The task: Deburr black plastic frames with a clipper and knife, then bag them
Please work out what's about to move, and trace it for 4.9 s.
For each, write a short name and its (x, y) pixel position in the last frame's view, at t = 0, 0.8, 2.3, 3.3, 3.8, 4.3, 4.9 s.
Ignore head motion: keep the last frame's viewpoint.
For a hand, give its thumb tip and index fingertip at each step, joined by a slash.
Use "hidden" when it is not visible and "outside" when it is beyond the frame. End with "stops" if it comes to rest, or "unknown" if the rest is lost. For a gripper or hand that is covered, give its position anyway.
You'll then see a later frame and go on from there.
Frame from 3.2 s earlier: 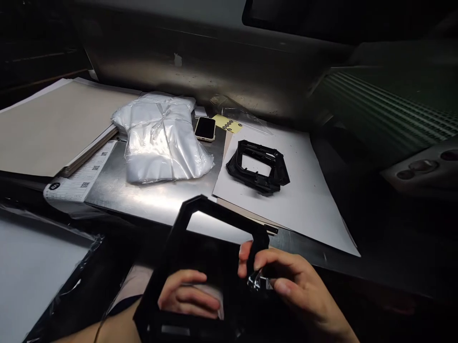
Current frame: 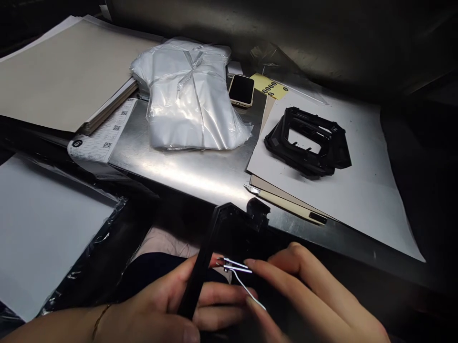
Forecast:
black plastic frame: (225, 262) (225, 261) (208, 240) (205, 247) (209, 253) (214, 256) (216, 258)
metal nail clipper: (240, 276) (230, 276) (315, 199) stops
cream-handled craft knife: (286, 205) (286, 205) (289, 258) (286, 234) (295, 263) (297, 271) (302, 270)
left hand: outside/(242, 259) (217, 337)/(243, 255) (221, 208)/(227, 248) (232, 217)/(209, 270) (231, 220)/(230, 268) (236, 225)/(239, 266) (237, 227)/(238, 265)
right hand: (258, 285)/(245, 267) (250, 281)/(234, 285) (274, 259)/(243, 237) (261, 243)/(236, 230) (267, 270)/(238, 246) (274, 268)/(241, 248) (284, 267)/(252, 250)

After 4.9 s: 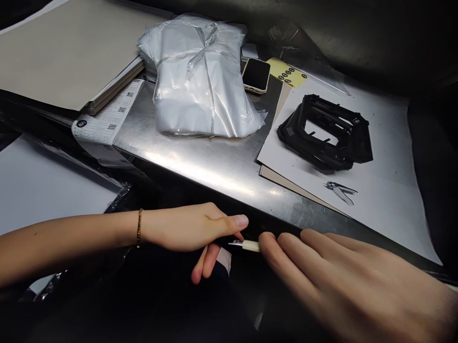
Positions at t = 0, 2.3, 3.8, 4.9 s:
black plastic frame: (223, 245) (222, 235) (235, 240) (178, 224)
cream-handled craft knife: (322, 262) (298, 197) stops
left hand: (248, 214)/(246, 254) (235, 190)/(243, 238) (219, 194)/(230, 238) (143, 159)/(189, 218)
right hand: (301, 258)/(264, 239) (255, 258)/(231, 246) (292, 247)/(278, 241) unknown

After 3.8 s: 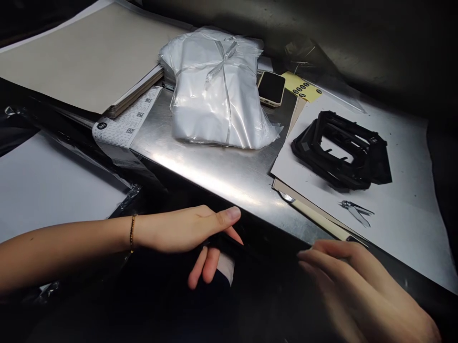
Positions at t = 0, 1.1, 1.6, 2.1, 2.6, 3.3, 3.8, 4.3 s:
black plastic frame: (250, 255) (205, 239) (207, 235) (184, 210) (139, 199) (187, 233) outside (132, 257)
clear plastic bag: hidden hidden hidden hidden (206, 97) (206, 234) (187, 235) (176, 236)
left hand: (239, 208)/(245, 253) (173, 170)/(212, 231) (175, 174)/(205, 214) (144, 198)/(150, 203) (107, 193)/(122, 206) (169, 242)/(161, 244) (116, 227)/(125, 221) (104, 240)/(118, 238)

